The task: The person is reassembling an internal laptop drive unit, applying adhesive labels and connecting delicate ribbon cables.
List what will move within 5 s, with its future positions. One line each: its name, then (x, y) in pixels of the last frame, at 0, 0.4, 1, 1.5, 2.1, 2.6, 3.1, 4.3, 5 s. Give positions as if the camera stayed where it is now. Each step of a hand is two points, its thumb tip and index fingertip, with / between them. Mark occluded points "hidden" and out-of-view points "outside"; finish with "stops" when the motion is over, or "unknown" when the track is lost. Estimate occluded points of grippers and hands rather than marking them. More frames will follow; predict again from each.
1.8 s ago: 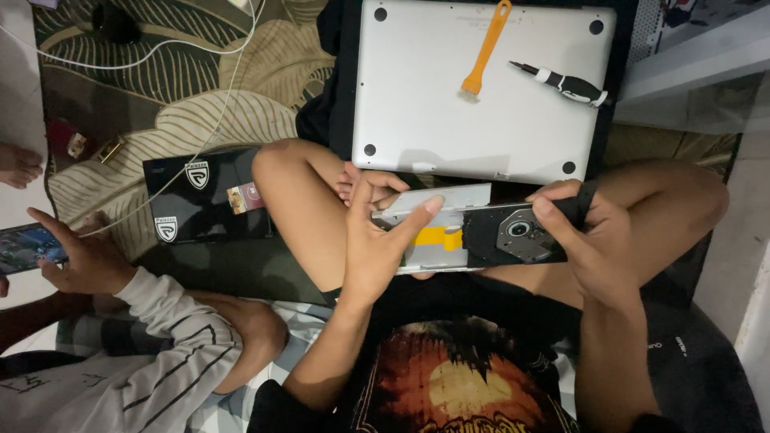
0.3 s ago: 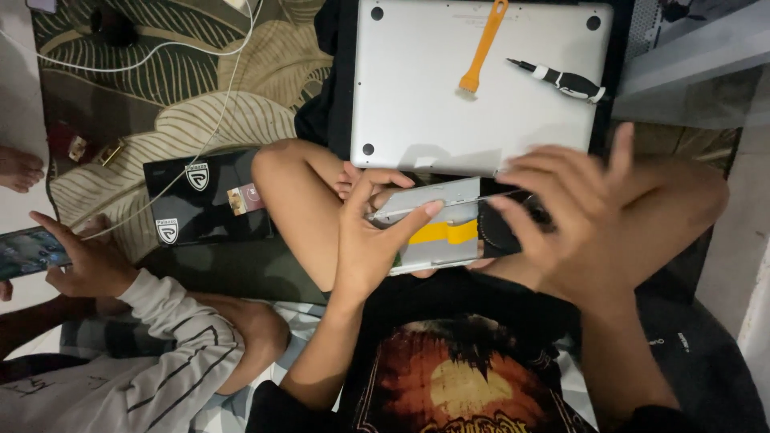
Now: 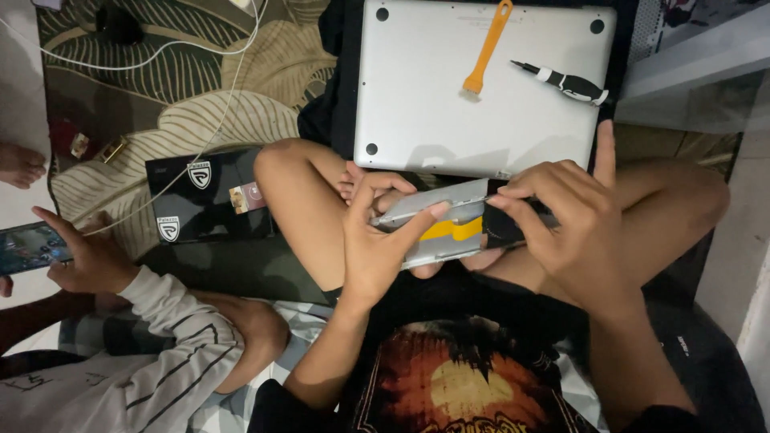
optical drive with yellow ribbon cable: (479, 224) (475, 227) (477, 230) (480, 230) (478, 222) (485, 225) (492, 211) (475, 201) (462, 205)
small green circuit board: hidden hidden hidden hidden (403, 262) (410, 263) (413, 237) (409, 216) (409, 220)
left hand: (438, 214)/(409, 192) (440, 217)/(411, 186) (449, 223)/(429, 182) (445, 225)/(422, 180) (435, 211)/(410, 179) (437, 210)/(409, 193) (398, 199)/(422, 179) (400, 149)/(404, 156) (400, 157)/(410, 157)
right hand: (497, 202)/(505, 206) (504, 204)/(503, 209) (503, 215)/(502, 210) (500, 207)/(498, 199) (557, 165)/(594, 121) (561, 191)/(604, 137) (578, 185)/(635, 137) (556, 181)/(584, 147) (530, 178)/(543, 165)

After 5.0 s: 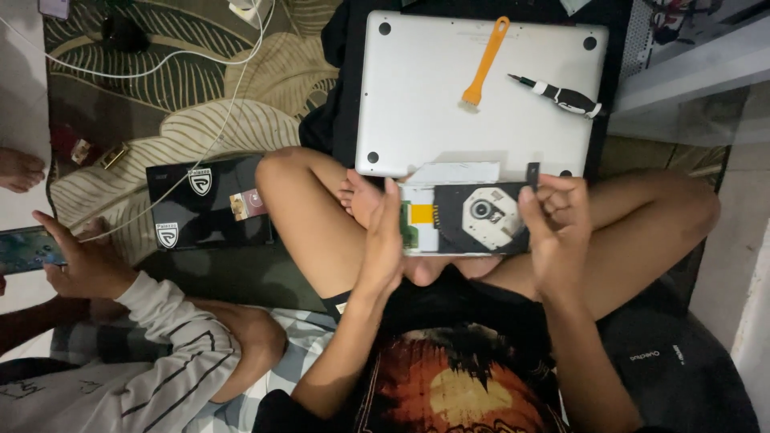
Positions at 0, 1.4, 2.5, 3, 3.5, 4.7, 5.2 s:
optical drive with yellow ribbon cable: (460, 214) (409, 120) (421, 118) (436, 122) (443, 127) stops
small orange brush: (486, 63) (486, 63) outside outside outside stops
black and white screwdriver: (559, 96) (559, 96) (559, 96) (559, 96) (570, 94) (540, 31) (538, 34)
small green circuit board: (408, 229) (369, 40) (404, 35) (442, 39) (453, 44) (463, 49) (463, 51)
left hand: (401, 168)/(409, 168) (391, 76)/(373, 64) (419, 85)/(368, 26) (438, 87)/(418, 28) (449, 95)/(454, 41) (434, 104)/(460, 66) (435, 106)/(461, 67)
right hand: (525, 190)/(537, 177) (543, 129)/(541, 122) outside outside (571, 102)/(586, 83) (511, 49)/outside (511, 50)/outside

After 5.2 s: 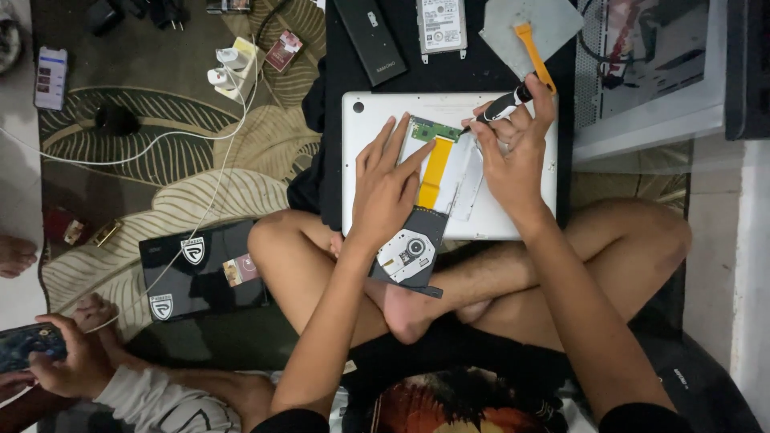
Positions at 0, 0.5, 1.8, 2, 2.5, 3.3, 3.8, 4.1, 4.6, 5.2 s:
optical drive with yellow ribbon cable: (426, 202) (438, 212) (446, 215) stops
black and white screwdriver: (499, 108) (477, 127) (479, 127) (481, 127) (480, 126) (487, 120) (488, 122) (487, 124) (521, 102) (519, 101)
small green circuit board: (434, 131) (431, 142) stops
left hand: (414, 179)/(433, 144) (431, 176)/(435, 155) (439, 177)/(424, 135) (436, 174)/(423, 133) (432, 171)/(422, 134) (430, 172)/(423, 141) (432, 171)/(424, 141) (433, 172)/(424, 140) (435, 172)/(426, 146) (465, 150)/(456, 144)
right hand: (477, 127)/(527, 81) (461, 136)/(491, 103) (456, 141)/(498, 98) (462, 138)/(500, 97) (458, 139)/(501, 98) (471, 134)/(511, 96) (472, 134)/(512, 96) (472, 138)/(508, 97) (500, 114)/(570, 68) (493, 117)/(559, 68)

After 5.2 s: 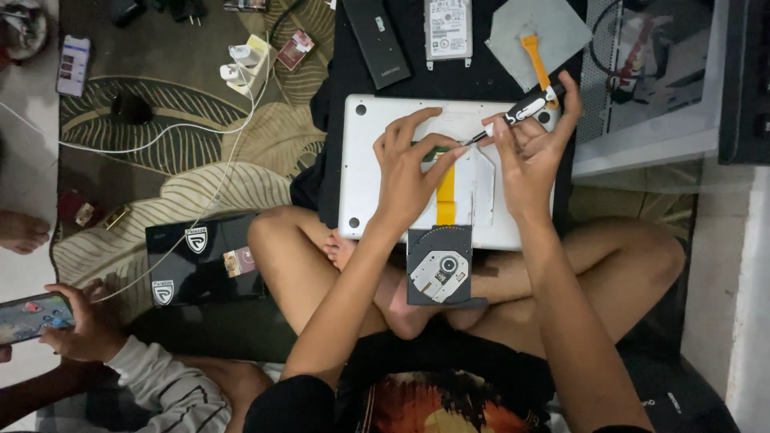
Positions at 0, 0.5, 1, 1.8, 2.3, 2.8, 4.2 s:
black and white screwdriver: (522, 111) (523, 111) (520, 109) (481, 134) (459, 131) (457, 132) (442, 146)
left hand: (466, 156)/(457, 150) (385, 74)/(381, 73) (384, 76)/(372, 66) (438, 174)/(414, 144) (439, 177)/(418, 145) stops
right hand: (496, 125)/(563, 80) (499, 122)/(567, 78) (498, 120)/(563, 76) (464, 149)/(516, 101) (446, 149)/(480, 99) (445, 146)/(480, 97) (425, 168)/(446, 123)

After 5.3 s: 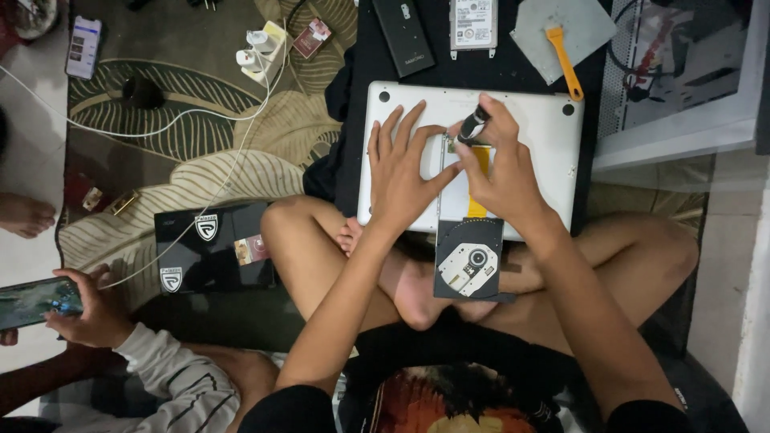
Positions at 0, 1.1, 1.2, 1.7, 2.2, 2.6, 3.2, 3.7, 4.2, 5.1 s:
black and white screwdriver: (473, 125) (516, 111) (517, 113) (507, 116) (520, 151) (547, 119) (548, 139) (547, 136) (533, 133) (533, 136)
small green circuit board: (452, 144) (452, 144) (452, 144) (452, 144) (452, 144) (452, 144) (452, 144) (452, 144) (452, 144) (474, 117)
left hand: (459, 167)/(443, 132) (463, 164)/(443, 128) (463, 163)/(448, 134) (457, 160)/(447, 157) (453, 152)/(447, 149) (425, 126)/(424, 120) (404, 51)/(406, 47) (396, 51)/(402, 43) (470, 144)/(452, 96) (473, 140)/(457, 108)
right hand: (459, 147)/(484, 97) (496, 136)/(556, 80) (498, 138)/(558, 81) (485, 142)/(542, 84) (499, 164)/(567, 120) (527, 126)/(607, 85) (540, 154)/(591, 101) (542, 153)/(590, 99) (529, 151)/(543, 118) (525, 144)/(537, 117)

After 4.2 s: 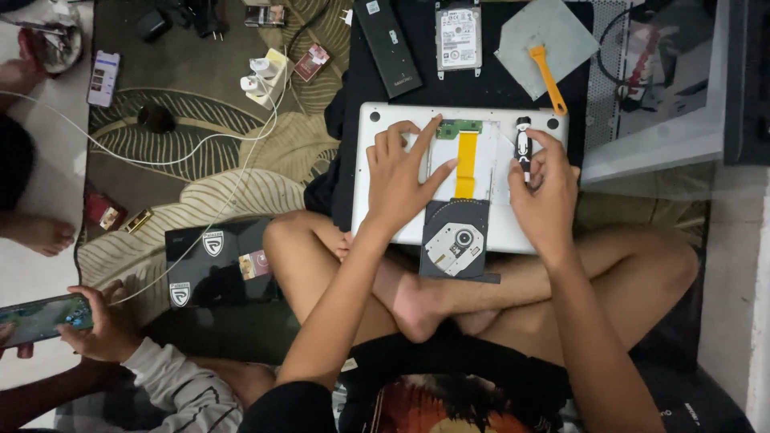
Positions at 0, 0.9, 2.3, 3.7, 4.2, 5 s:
small orange brush: (549, 78) (549, 78) (549, 78) (553, 84) (532, 306) (556, 308)
small green circuit board: (458, 127) (455, 138) (459, 137) (441, 117) (447, 238) (482, 304)
left hand: (456, 162)/(438, 117) (458, 158)/(443, 129) (454, 139)/(460, 130) (444, 130)/(438, 117) (441, 264)/(448, 230) (472, 331)/(478, 293)
right hand: (516, 167)/(527, 135) (510, 160)/(520, 135) (464, 187)/(463, 150) (562, 98)/(572, 95) (554, 320)/(544, 303) (564, 309)/(560, 301)

